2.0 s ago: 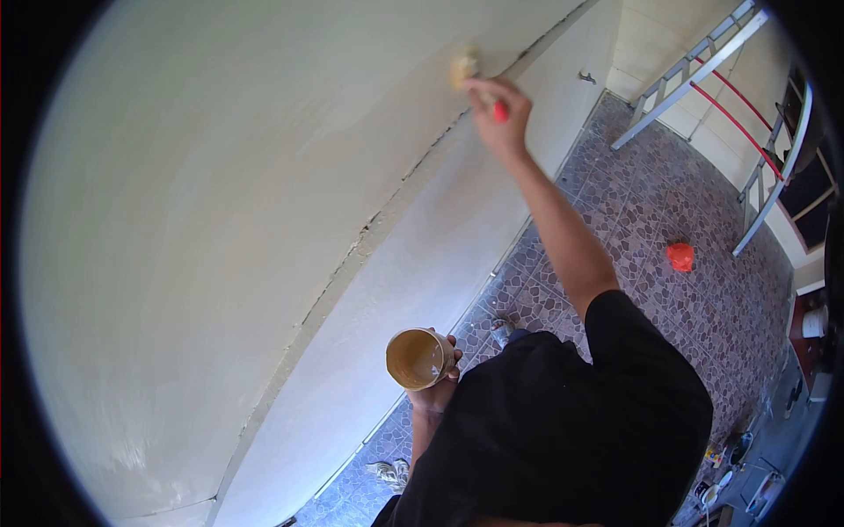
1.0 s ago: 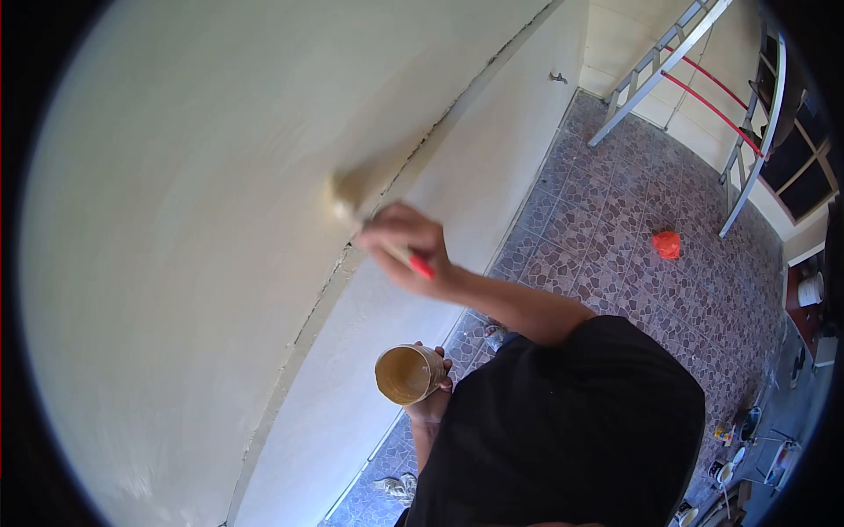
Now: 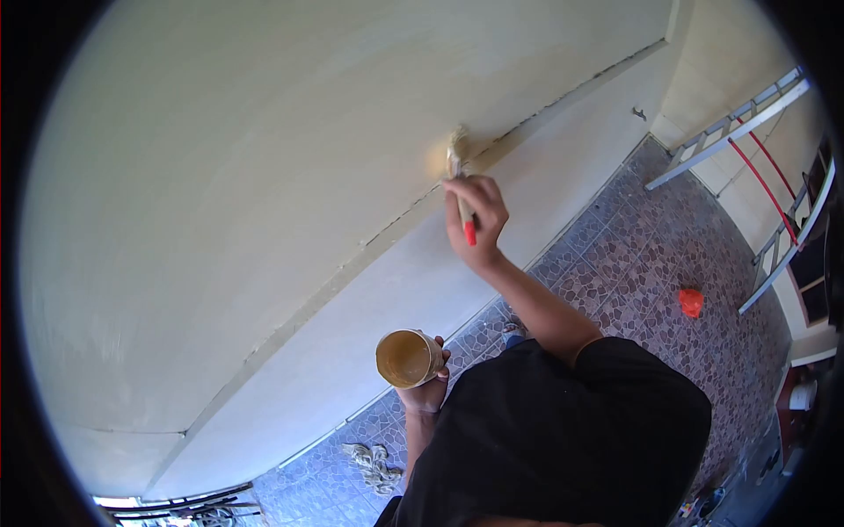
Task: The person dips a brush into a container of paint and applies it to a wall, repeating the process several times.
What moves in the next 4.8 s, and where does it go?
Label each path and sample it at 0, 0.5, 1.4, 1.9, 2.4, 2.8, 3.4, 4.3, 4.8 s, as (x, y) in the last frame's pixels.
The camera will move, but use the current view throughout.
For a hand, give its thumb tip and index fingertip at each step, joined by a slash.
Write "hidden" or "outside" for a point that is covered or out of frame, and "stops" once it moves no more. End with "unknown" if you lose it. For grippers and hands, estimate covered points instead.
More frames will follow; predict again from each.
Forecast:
wooden paintbrush with red tip: (460, 184) (292, 351) (232, 350) (258, 294) (416, 192) (255, 382) (373, 213) (272, 261) (480, 146)
cream plastic paint cup: (409, 360) (385, 410) (390, 431) (391, 433) (394, 427) (384, 449) (387, 442) (399, 443) (407, 431)
left hand: (392, 353)/(417, 333) (365, 411)/(383, 387) (366, 433)/(380, 408) (365, 439)/(379, 414) (368, 428)/(384, 405) (362, 450)/(373, 424) (364, 447)/(378, 419) (375, 445)/(391, 418) (380, 431)/(400, 401)
right hand: (454, 190)/(451, 182) (305, 353)/(292, 358) (238, 351)/(226, 360) (258, 296)/(237, 302) (417, 192)/(406, 189) (262, 378)/(249, 386) (370, 211)/(354, 209) (275, 265)/(255, 270) (478, 142)/(476, 139)

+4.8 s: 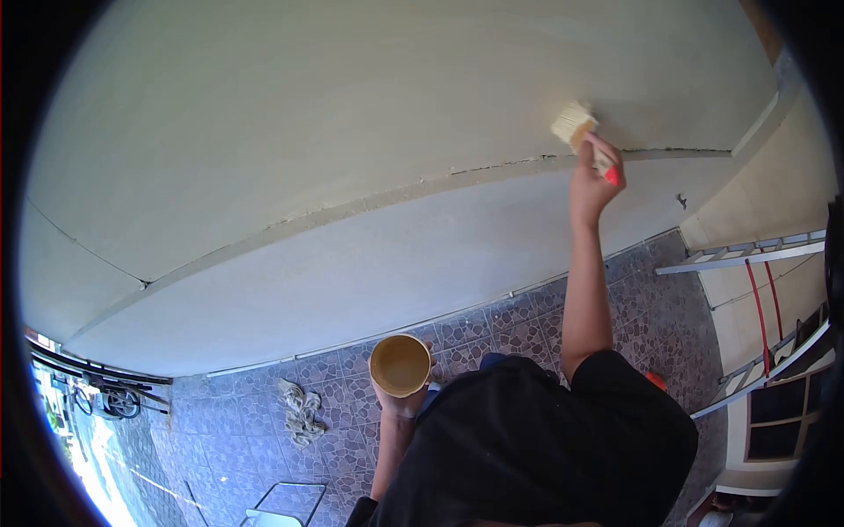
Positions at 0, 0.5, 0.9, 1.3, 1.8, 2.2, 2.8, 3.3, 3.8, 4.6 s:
wooden paintbrush with red tip: (588, 142) (511, 168) (655, 153) (585, 214) (640, 255) (662, 329) (635, 411) (609, 445) (600, 447) (646, 397)
cream plastic paint cup: (400, 366) (455, 345) (489, 341) (524, 330) (546, 319) (548, 354) (523, 395) (520, 417) (541, 428) (595, 397)
left hand: (374, 356)/(405, 334) (432, 334)/(462, 318) (469, 332)/(498, 318) (505, 323)/(533, 312) (522, 318)/(544, 304) (513, 348)/(537, 327) (486, 409)/(503, 375) (481, 426)/(497, 394) (501, 423)/(522, 395) (566, 386)/(581, 361)
right hand: (587, 140)/(589, 136) (508, 174)/(508, 171) (641, 152)/(644, 147) (580, 221)/(581, 218) (647, 250)/(644, 243) (665, 329)/(670, 319) (631, 413)/(643, 399) (598, 455)/(616, 441) (587, 457)/(605, 444) (643, 404)/(652, 390)

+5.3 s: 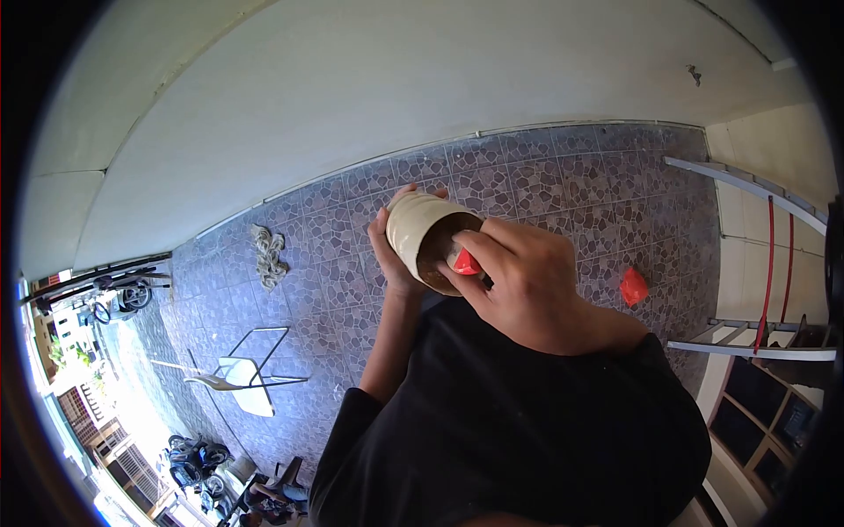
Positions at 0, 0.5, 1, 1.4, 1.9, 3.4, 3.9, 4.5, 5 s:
wooden paintbrush with red tip: (452, 254) (396, 244) (409, 237) (419, 221) (425, 218) (459, 179) (403, 156) (333, 96) outside
cream plastic paint cup: (433, 241) (397, 231) (416, 209) (421, 193) (422, 198) (405, 190) (351, 174) (308, 133) (287, 15)
left hand: (375, 209)/(416, 184) (344, 209)/(382, 185) (358, 195)/(396, 177) (359, 186)/(397, 170) (363, 187)/(401, 176) (356, 180)/(399, 172) (310, 163)/(350, 155) (277, 132)/(316, 122) (260, 33)/(293, 13)
right hand: (454, 259)/(471, 249) (396, 269)/(404, 239) (413, 269)/(408, 245) (426, 244)/(422, 211) (415, 224)/(431, 199) (452, 161)/(451, 177) (412, 143)/(402, 148) (347, 85)/(332, 86) outside

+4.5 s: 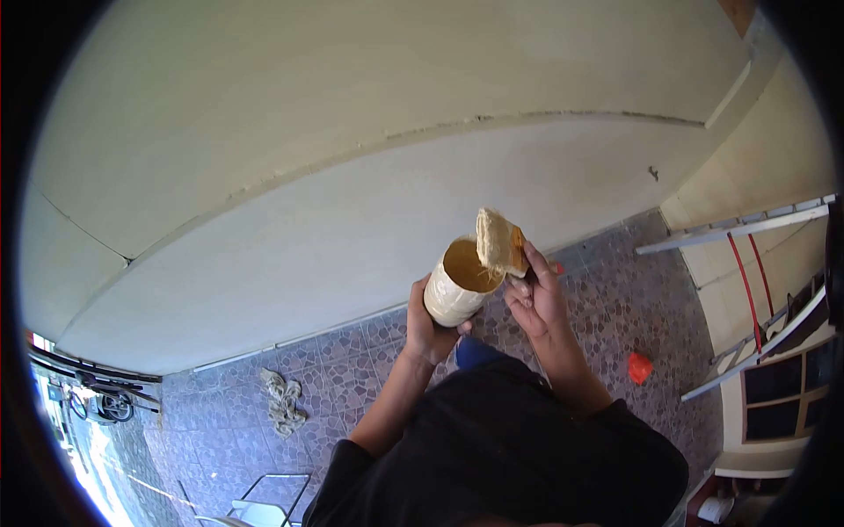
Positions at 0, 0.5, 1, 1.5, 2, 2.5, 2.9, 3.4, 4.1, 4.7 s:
wooden paintbrush with red tip: (518, 254) (476, 69) (546, 12) (460, 5) outside (367, 5) (610, 33) (275, 81) (608, 65) (528, 61)
cream plastic paint cup: (462, 282) (428, 167) (409, 191) (397, 216) (393, 232) (384, 240) (408, 226) (382, 255) (414, 231) (420, 228)
left hand: (428, 278)/(465, 272) (401, 177)/(432, 167) (379, 198)/(416, 186) (372, 223)/(403, 211) (367, 235)/(404, 225) (358, 244)/(392, 229) (382, 226)/(420, 216) (358, 260)/(395, 244) (392, 227)/(430, 220) (404, 222)/(439, 217)
right hand: (530, 247)/(518, 247) (476, 62)/(473, 69) (536, 1)/(534, 9) outside/(455, 1) outside (350, 4)/(361, 10) (603, 21)/(606, 27) (274, 89)/(284, 82) (607, 55)/(606, 58) (521, 57)/(521, 56)

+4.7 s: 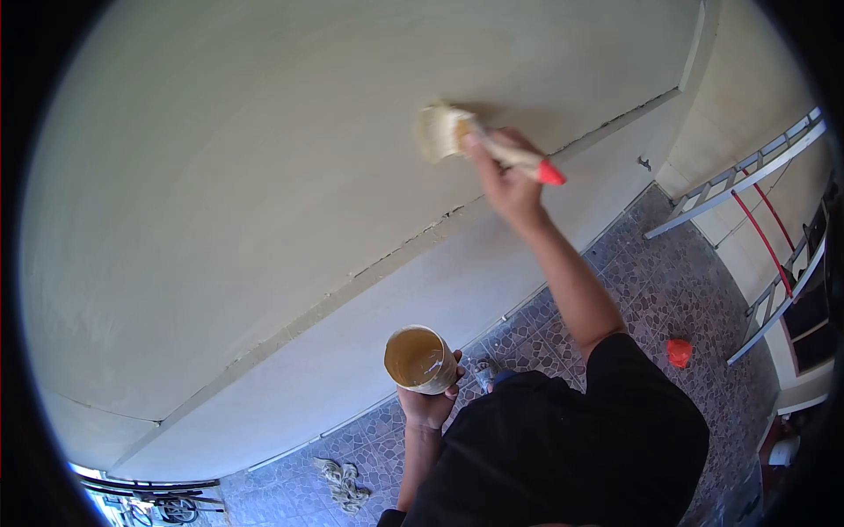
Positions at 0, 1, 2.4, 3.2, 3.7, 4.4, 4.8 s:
wooden paintbrush with red tip: (484, 144) (318, 190) (606, 24) (534, 15) (276, 185) (571, 14) outside
cream plastic paint cup: (421, 360) (401, 388) (413, 378) (419, 381) (408, 405) (412, 393) (422, 387)
left hand: (402, 356)/(436, 342) (382, 387)/(416, 368) (393, 376)/(428, 362) (401, 378)/(435, 364) (388, 405)/(419, 389) (390, 394)/(424, 380) (398, 383)/(434, 371)
right hand: (472, 142)/(472, 138) (307, 194)/(314, 194) (575, 6)/(578, 14) (520, 6)/(522, 8) (277, 206)/(265, 191) outside outside

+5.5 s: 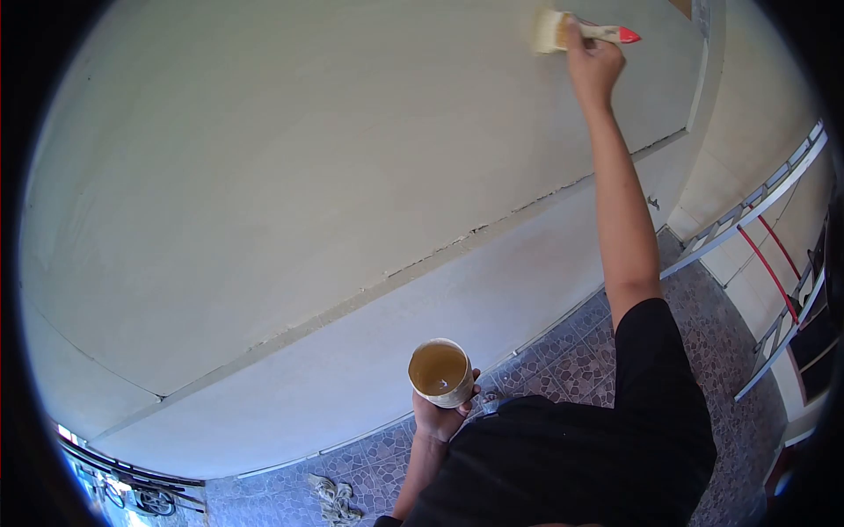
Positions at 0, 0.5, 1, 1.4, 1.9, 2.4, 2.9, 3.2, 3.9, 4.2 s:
wooden paintbrush with red tip: (580, 32) (262, 136) (579, 76) (311, 174) (492, 127) (453, 145) (403, 109) (584, 63) (452, 9) (580, 15)
cream plastic paint cup: (442, 373) (426, 387) (427, 383) (420, 393) (430, 387) (437, 390) (429, 401) (428, 407) (451, 381) (454, 378)
left hand: (421, 369)/(456, 361) (408, 384)/(442, 372) (408, 379)/(442, 369) (402, 392)/(434, 378) (412, 383)/(445, 371) (418, 387)/(450, 375) (409, 399)/(441, 386) (407, 405)/(439, 391) (429, 376)/(462, 366) (432, 373)/(469, 362)
right hand: (572, 20)/(576, 25) (280, 132)/(273, 117) (570, 65)/(567, 76) (308, 174)/(306, 152) (478, 123)/(477, 115) (442, 142)/(448, 132) (386, 104)/(385, 103) (564, 44)/(560, 65) outside/(431, 9) (562, 8)/(572, 30)

